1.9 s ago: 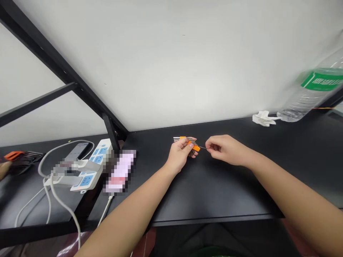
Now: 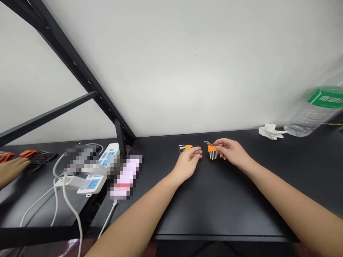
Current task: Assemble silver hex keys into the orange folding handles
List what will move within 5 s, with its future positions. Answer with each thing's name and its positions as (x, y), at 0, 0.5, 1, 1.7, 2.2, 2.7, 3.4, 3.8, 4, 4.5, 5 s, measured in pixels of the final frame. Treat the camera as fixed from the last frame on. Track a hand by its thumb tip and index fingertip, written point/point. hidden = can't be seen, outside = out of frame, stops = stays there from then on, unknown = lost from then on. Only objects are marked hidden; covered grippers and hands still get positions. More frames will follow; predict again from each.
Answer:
orange holder with hex key set: (212, 149) (206, 155) (208, 159) (220, 144) (224, 142) stops
orange hex key holder: (188, 148) (188, 148) (188, 148) (187, 150) (203, 160) (197, 157) (200, 159) (196, 158) (193, 156) (200, 159) (202, 161)
left hand: (200, 155)/(202, 149) (205, 159)/(207, 148) (204, 156)/(205, 152) (190, 155)/(191, 146) (210, 170)/(206, 157) (202, 165)/(198, 156) (208, 169)/(203, 157) (202, 166)/(199, 155) (196, 163)/(195, 154) (206, 167)/(201, 156) (208, 169)/(203, 158)
right hand: (215, 146)/(213, 145) (210, 151)/(212, 148) (211, 153)/(214, 151) (224, 142)/(226, 142) (207, 156)/(205, 159) (210, 153)/(212, 159) (208, 158)/(205, 160) (208, 155)/(212, 161) (210, 155)/(213, 161) (215, 155)/(216, 153) (217, 153)/(218, 154)

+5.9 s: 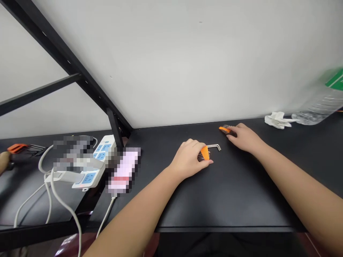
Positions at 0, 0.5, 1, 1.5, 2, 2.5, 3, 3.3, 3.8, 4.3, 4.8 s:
orange hex key holder: (205, 153) (203, 150) (200, 151) (199, 150) (200, 148) (204, 150) (198, 149) (198, 148) (202, 148) (202, 149) (197, 147)
left hand: (212, 163)/(207, 152) (210, 159)/(205, 149) (202, 158)/(201, 150) (204, 156)/(200, 150) (205, 155)/(203, 145) (207, 158)/(205, 148) (202, 156)/(200, 147) (203, 156)/(200, 147) (207, 157)/(204, 146) (205, 157)/(203, 146) (201, 154)/(198, 146)
right hand: (229, 135)/(226, 128) (212, 150)/(209, 151) (216, 153)/(218, 157) (219, 150)/(222, 153) (219, 147)/(216, 145) (212, 155)/(214, 158) (220, 147)/(224, 150) (217, 148)/(213, 146) (212, 152)/(205, 153) (213, 154)/(214, 156) (220, 147)/(224, 150)

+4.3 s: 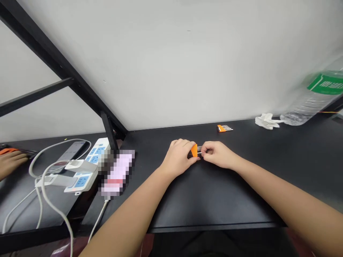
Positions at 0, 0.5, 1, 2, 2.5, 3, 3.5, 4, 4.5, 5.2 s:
orange hex key holder: (194, 151) (190, 149) (192, 149) (193, 151) (191, 149) (193, 149) (194, 149) (188, 146) stops
left hand: (198, 158)/(195, 148) (194, 155)/(191, 148) (196, 155)/(192, 147) (196, 158)/(194, 148) (195, 156)/(193, 147) (199, 156)/(196, 145) (198, 157)/(196, 147) (192, 152)/(190, 142) (194, 153)/(191, 142) (194, 153)/(192, 142)
right hand: (205, 155)/(205, 157) (212, 148)/(216, 152) (210, 150)/(205, 147) (210, 156)/(211, 159) (208, 152)/(207, 147) (207, 151)/(203, 147) (206, 156)/(208, 159) (212, 150)/(215, 151) (204, 153)/(205, 150) (216, 147)/(215, 149)

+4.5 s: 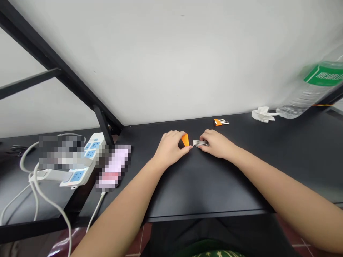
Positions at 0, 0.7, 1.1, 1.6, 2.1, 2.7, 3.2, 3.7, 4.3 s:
orange hex key holder: (185, 141) (185, 141) (185, 140) (186, 141) (193, 145) (188, 139) (187, 139) (192, 145) (194, 144)
largest silver hex key: (200, 140) (200, 140) (208, 137) (197, 134) (192, 137) (187, 133) (187, 133) hidden hidden
long silver hex key: (200, 141) (200, 141) (200, 141) (200, 141) (201, 142) (202, 142) (199, 134) (197, 139) (194, 142)
left hand: (190, 147)/(187, 136) (190, 147)/(187, 136) (190, 147)/(188, 136) (193, 148)/(189, 139) (199, 154)/(197, 142) (194, 146)/(190, 128) (194, 148)/(191, 134) (198, 153)/(195, 138) (200, 154)/(192, 130)
right hand: (199, 146)/(201, 144) (211, 141)/(210, 143) (217, 143)/(217, 143) (207, 134)/(202, 136) (203, 143)/(192, 141) (211, 142)/(210, 143) (210, 134)/(205, 137) (206, 140)/(199, 142) (202, 140)/(201, 144)

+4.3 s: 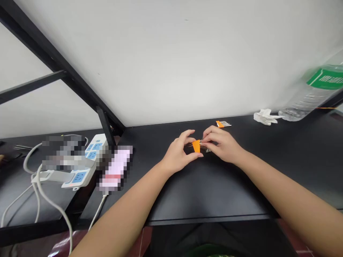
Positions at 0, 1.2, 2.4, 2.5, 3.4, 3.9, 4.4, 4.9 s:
orange hex key holder: (196, 146) (190, 141) (197, 148) (197, 146) (188, 140) (188, 142) (190, 142) (191, 143)
medium silver hex key: hidden (209, 142) (201, 145) (199, 143) hidden hidden hidden hidden
medium silver hex key: (202, 146) (202, 146) (202, 146) (202, 146) (202, 146) (202, 146) (211, 140) (200, 142)
left hand: (202, 156)/(195, 132) (194, 145)/(196, 134) (202, 153)/(204, 138) (203, 154)/(203, 138) (193, 145)/(193, 130) (194, 147)/(192, 131) (195, 149)/(193, 131) (196, 150)/(194, 133)
right hand: (205, 142)/(204, 146) (217, 146)/(218, 146) (207, 146)/(200, 148) (206, 145)/(202, 146) (210, 145)/(210, 148) (210, 145)/(210, 147) (218, 147)/(219, 147) (208, 143)/(206, 148)

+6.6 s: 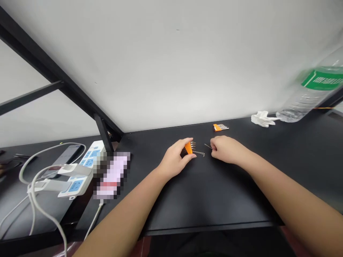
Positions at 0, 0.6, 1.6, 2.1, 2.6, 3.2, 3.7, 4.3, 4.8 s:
small silver hex key: (208, 146) (197, 150) hidden hidden hidden hidden hidden hidden hidden
thin silver hex key: (199, 152) (199, 152) (200, 152) (206, 149) (196, 149) (198, 149) (194, 151) (192, 151) hidden
left hand: (195, 155)/(193, 139) (195, 155)/(193, 140) (193, 153)/(195, 149) (191, 151)/(194, 150) (192, 152)/(194, 147) (194, 153)/(197, 149) (195, 154)/(199, 146) (195, 154)/(194, 134) (191, 149)/(194, 144)
right hand: (216, 151)/(217, 152) (205, 151)/(203, 154) (207, 151)/(206, 153) (215, 154)/(215, 154) (206, 150)/(206, 154) (207, 149)/(203, 153) (202, 151)/(193, 154) (197, 152)/(191, 153) (202, 151)/(200, 149)

